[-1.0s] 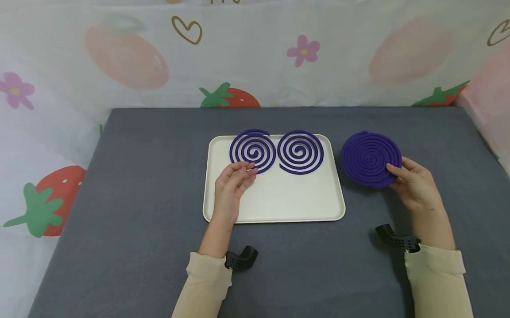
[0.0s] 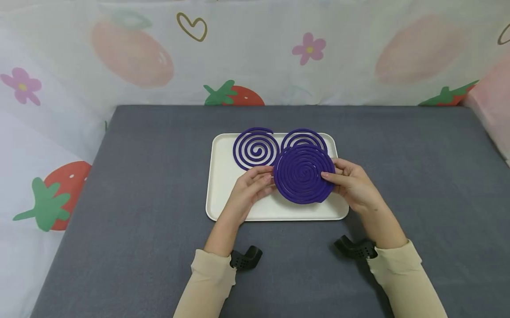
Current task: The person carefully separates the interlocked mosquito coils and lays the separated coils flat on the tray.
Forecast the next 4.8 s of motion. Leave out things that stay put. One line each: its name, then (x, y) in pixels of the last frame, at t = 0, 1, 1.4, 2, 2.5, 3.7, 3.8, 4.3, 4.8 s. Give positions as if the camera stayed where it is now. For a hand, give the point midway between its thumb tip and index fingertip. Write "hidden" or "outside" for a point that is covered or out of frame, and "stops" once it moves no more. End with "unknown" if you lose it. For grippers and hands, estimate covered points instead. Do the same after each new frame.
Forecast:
purple spiral mosquito coil: (304, 174) (284, 173) (283, 173) (280, 170) (282, 172) (282, 180) stops
purple spiral mosquito coil: (304, 174) (284, 173) (283, 173) (280, 170) (282, 172) (282, 180) stops
right hand: (313, 168) (286, 175) (287, 176) (288, 175) (288, 174) (284, 179) stops

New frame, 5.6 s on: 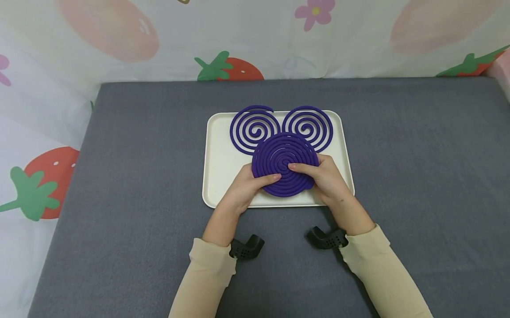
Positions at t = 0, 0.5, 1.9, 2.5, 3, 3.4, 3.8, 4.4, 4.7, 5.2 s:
right hand: (285, 161) (285, 162) (288, 161) (289, 161) (288, 162) (289, 160) (290, 158) (296, 152) stops

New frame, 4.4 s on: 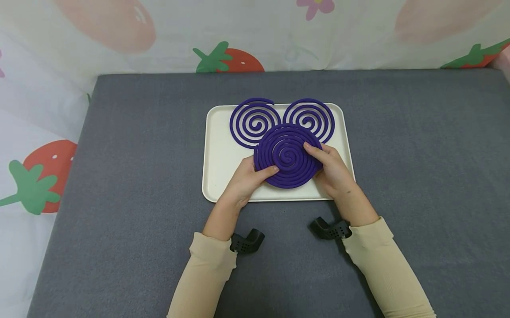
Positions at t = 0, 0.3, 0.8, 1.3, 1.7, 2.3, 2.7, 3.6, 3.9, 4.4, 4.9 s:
left hand: (275, 162) (275, 162) (274, 162) (272, 160) (273, 160) (274, 159) (273, 158) (273, 157) (272, 158) (270, 157) (266, 154)

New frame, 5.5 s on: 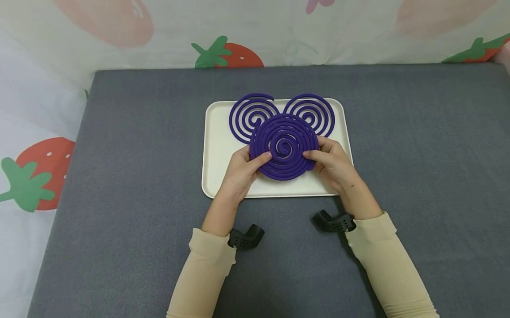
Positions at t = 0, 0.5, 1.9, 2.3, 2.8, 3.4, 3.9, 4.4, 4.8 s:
purple spiral mosquito coil: (284, 147) (283, 146) (281, 144) (281, 144) (281, 144) (278, 141) (279, 141) (286, 136) (285, 135)
purple spiral mosquito coil: (284, 147) (283, 146) (282, 144) (281, 144) (282, 144) (279, 141) (280, 141) (290, 135) (288, 134)
right hand: (297, 151) (296, 148) (300, 149) (299, 149) (297, 147) (295, 149) (294, 149) (303, 140) (302, 139)

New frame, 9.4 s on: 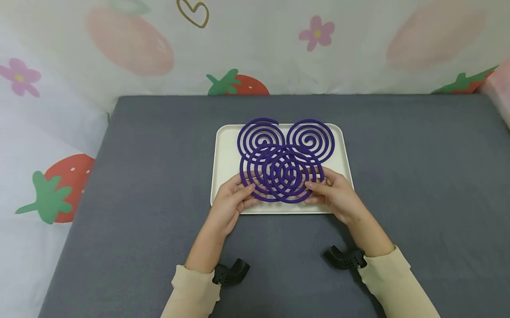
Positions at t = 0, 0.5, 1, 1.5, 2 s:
purple spiral mosquito coil: (272, 173) (271, 187) (253, 189) (252, 192) (253, 194)
purple spiral mosquito coil: (293, 174) (302, 181) (314, 186) stops
left hand: (254, 177) (253, 182) (235, 185) (228, 187) (224, 188)
right hand: (298, 176) (311, 176) (324, 178) (329, 175) (332, 173)

